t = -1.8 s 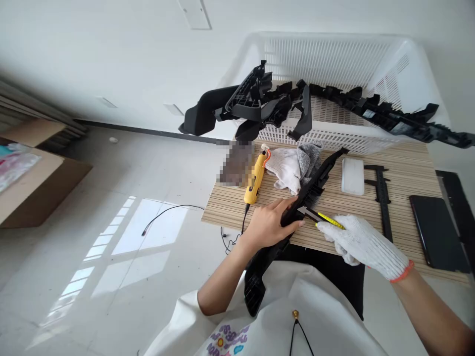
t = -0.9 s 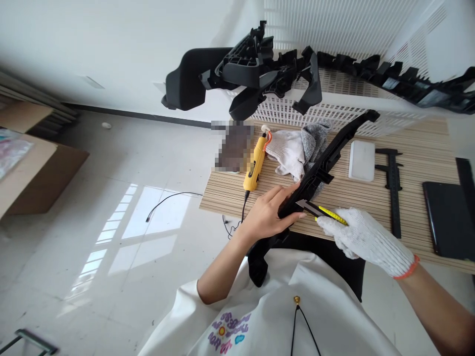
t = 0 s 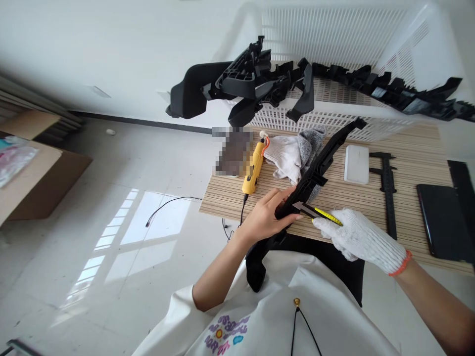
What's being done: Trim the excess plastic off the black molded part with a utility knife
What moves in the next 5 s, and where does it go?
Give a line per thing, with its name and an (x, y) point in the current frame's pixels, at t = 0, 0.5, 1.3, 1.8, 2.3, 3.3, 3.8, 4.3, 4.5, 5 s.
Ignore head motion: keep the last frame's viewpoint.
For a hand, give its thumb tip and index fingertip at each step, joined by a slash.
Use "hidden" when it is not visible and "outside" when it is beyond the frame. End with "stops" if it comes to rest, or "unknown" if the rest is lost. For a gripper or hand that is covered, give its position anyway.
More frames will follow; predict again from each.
right hand: (332, 239)/(314, 224) (334, 238)/(313, 225) (335, 233)/(315, 226) (335, 232)/(314, 224) (333, 236)/(314, 229) (330, 238)/(316, 234) (314, 227)/(327, 246) (313, 222)/(327, 244) stops

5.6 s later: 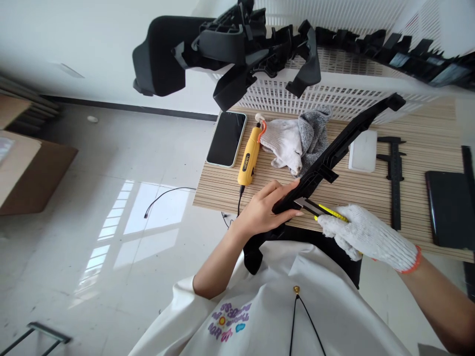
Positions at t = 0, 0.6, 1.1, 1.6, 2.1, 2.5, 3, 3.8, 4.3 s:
right hand: (316, 216)/(329, 236) (317, 225)/(325, 237) (316, 217)/(330, 237) (317, 215)/(330, 234) (320, 227)/(327, 235) (319, 230)/(327, 236) (315, 214)/(329, 233) (319, 222)/(330, 237) (319, 226)/(326, 235)

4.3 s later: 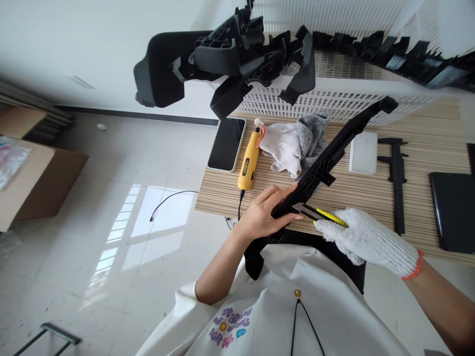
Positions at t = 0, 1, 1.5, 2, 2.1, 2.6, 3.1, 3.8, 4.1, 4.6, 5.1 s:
long black molded plastic part: (310, 181) (310, 182) (309, 182) (311, 180) (311, 180) (310, 180) (309, 177) (286, 165) (302, 164) (310, 187) (303, 171)
yellow utility knife: (324, 216) (323, 216) (323, 217) (325, 216) (327, 215) (329, 215) (348, 217) (369, 214) (368, 214) (378, 214) (342, 200)
left hand: (301, 218)/(299, 185) (301, 218)/(300, 184) (301, 218)/(300, 184) (301, 219)/(300, 184) (301, 218)/(300, 184) (301, 217)/(299, 183) (296, 214)/(299, 179) (257, 183)/(301, 168) (264, 192)/(294, 172) (302, 217)/(303, 184) (308, 199)/(298, 169)
right hand: (320, 230)/(327, 239) (321, 233)/(327, 240) (314, 220)/(331, 241) (316, 220)/(331, 242) (317, 219)/(330, 241) (319, 219)/(333, 241) (334, 216)/(344, 240) (352, 209)/(355, 232) (352, 210)/(354, 231) (365, 215)/(353, 215) (348, 204)/(331, 187)

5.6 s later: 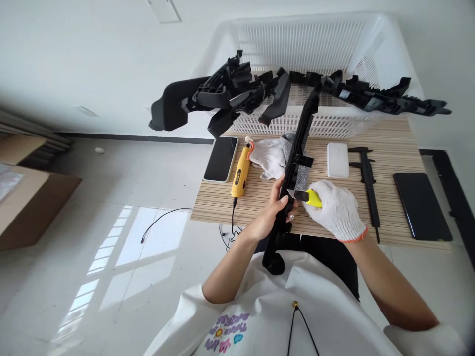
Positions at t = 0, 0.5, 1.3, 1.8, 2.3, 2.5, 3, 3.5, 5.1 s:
yellow utility knife: (310, 198) (309, 194) (309, 194) (309, 194) (306, 193) (306, 193) (306, 195) (306, 195) (315, 184)
left hand: (288, 196)/(289, 177) (290, 201)/(293, 200) (292, 199)/(295, 200) (294, 200)/(295, 201) (293, 199)/(294, 201) (291, 198)/(292, 202) (290, 198)/(294, 200) (290, 197)/(286, 209) (292, 199)/(296, 199)
right hand: (305, 197)/(310, 193) (306, 191)/(311, 192) (306, 192)/(313, 195) (305, 192)/(313, 194) (303, 192)/(312, 194) (302, 191)/(311, 191) (299, 189)/(308, 189) (300, 189)/(307, 188) (301, 185)/(303, 180)

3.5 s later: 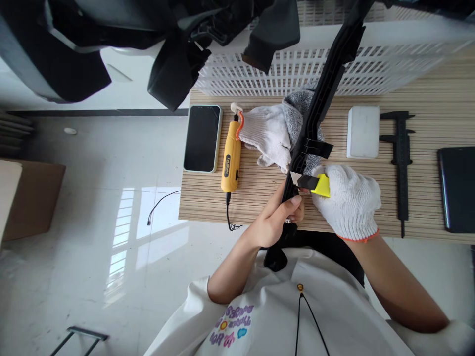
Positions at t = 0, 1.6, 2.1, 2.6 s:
yellow utility knife: (319, 184) (335, 174) hidden hidden
left hand: (301, 195)/(295, 208) (303, 197)/(307, 194) stops

